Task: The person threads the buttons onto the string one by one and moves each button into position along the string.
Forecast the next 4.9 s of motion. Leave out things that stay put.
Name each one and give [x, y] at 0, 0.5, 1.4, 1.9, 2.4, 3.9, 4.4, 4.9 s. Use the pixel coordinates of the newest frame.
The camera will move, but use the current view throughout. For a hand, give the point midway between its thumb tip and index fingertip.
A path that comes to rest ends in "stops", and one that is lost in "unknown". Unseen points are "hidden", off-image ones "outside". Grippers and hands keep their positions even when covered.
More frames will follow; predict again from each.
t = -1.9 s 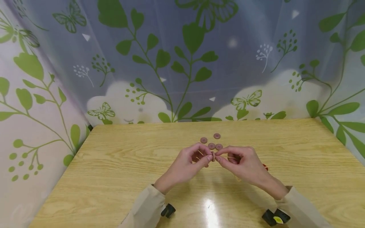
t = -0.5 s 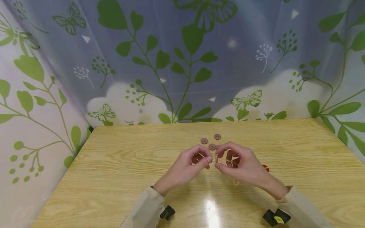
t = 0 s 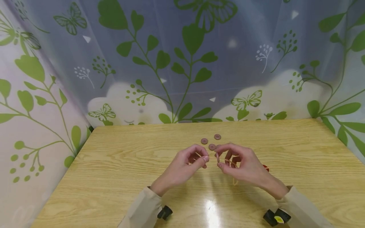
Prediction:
yellow string: [234, 181] [229, 177] [215, 156] [214, 156] [213, 155] [211, 155] stops
brown round button: [218, 158] [218, 158] [220, 159] [221, 159] [223, 159] [231, 162] [233, 163] [236, 165]
left hand: [207, 156] [201, 154] [193, 151] [190, 149] [187, 147] [178, 144] [176, 144] [174, 144]
right hand: [215, 156] [215, 157] [216, 157] [218, 157] [219, 156] [227, 159] [229, 160] [232, 162]

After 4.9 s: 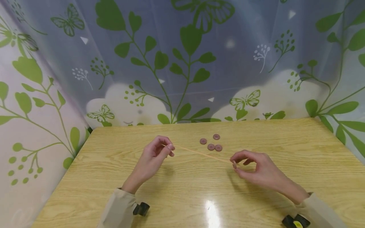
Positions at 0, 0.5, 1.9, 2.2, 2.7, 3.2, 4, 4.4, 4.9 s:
yellow string: [208, 156] [208, 156] [207, 156] [207, 156] [206, 155] [205, 155] [206, 156] [205, 156] [204, 163]
brown round button: [234, 165] [237, 165] [244, 167] [244, 167] [248, 168] [250, 169] stops
left hand: [173, 145] [170, 145] [166, 144] [165, 144] [163, 143] [162, 143] [165, 144] [162, 142] [170, 146]
right hand: [230, 162] [234, 163] [239, 165] [240, 165] [244, 166] stops

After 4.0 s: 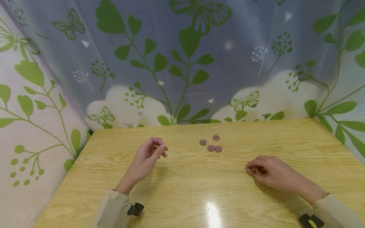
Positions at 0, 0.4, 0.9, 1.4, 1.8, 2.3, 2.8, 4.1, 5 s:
yellow string: [205, 156] [204, 156] [204, 164] [205, 173] [205, 174] [203, 176] [202, 176] [205, 169] [219, 177]
left hand: [165, 145] [162, 143] [170, 147] [183, 152] [185, 152] [189, 152] [191, 153] [196, 156] [200, 158]
right hand: [246, 167] [246, 168] [245, 167] [237, 163] [226, 161] [213, 159] [205, 159] [205, 157] [208, 158]

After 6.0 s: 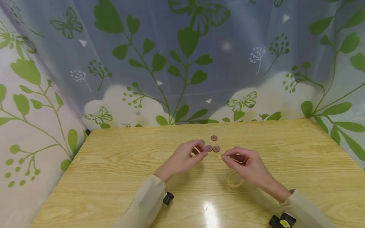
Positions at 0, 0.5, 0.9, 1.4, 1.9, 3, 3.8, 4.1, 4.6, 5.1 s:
yellow string: [234, 186] [238, 187] [241, 188] [242, 188] [242, 188] [242, 188] [241, 188] [240, 188] [239, 185] [237, 185]
brown round button: [209, 148] [209, 148] [208, 148] [209, 149] [207, 150] [203, 145] [201, 145] [201, 147] [203, 149] [206, 151]
left hand: [205, 152] [206, 149] [208, 147] [209, 149] [207, 149] [203, 144] [201, 145] [201, 146] [203, 148] [205, 150]
right hand: [222, 156] [228, 153] [231, 152] [232, 152] [232, 152] [231, 152] [226, 151] [225, 150] [221, 149] [216, 150]

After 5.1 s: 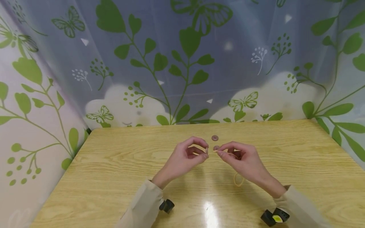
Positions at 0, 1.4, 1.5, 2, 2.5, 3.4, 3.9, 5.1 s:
brown round button: [207, 151] [213, 152] [212, 153] [212, 153] [210, 153] [211, 154] [213, 155] [215, 157]
left hand: [206, 150] [210, 150] [210, 151] [209, 152] [207, 152] [208, 154] [205, 153] [198, 151]

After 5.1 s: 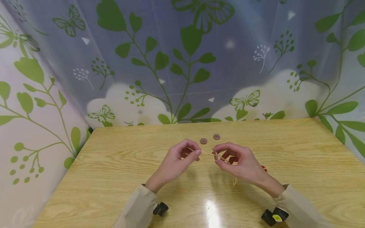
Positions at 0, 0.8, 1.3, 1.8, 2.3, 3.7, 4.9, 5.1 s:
yellow string: [234, 182] [231, 177] [214, 154] [211, 154] [210, 154] [208, 153] stops
brown round button: [216, 156] [217, 156] [219, 157] [220, 159] [222, 159] [229, 162] [232, 166] [233, 167]
left hand: [199, 150] [194, 147] [190, 146] [187, 145] [183, 144] [175, 141] [171, 141] [170, 140]
right hand: [214, 154] [215, 155] [216, 155] [217, 157] [219, 158] [226, 160] [228, 164] [228, 165]

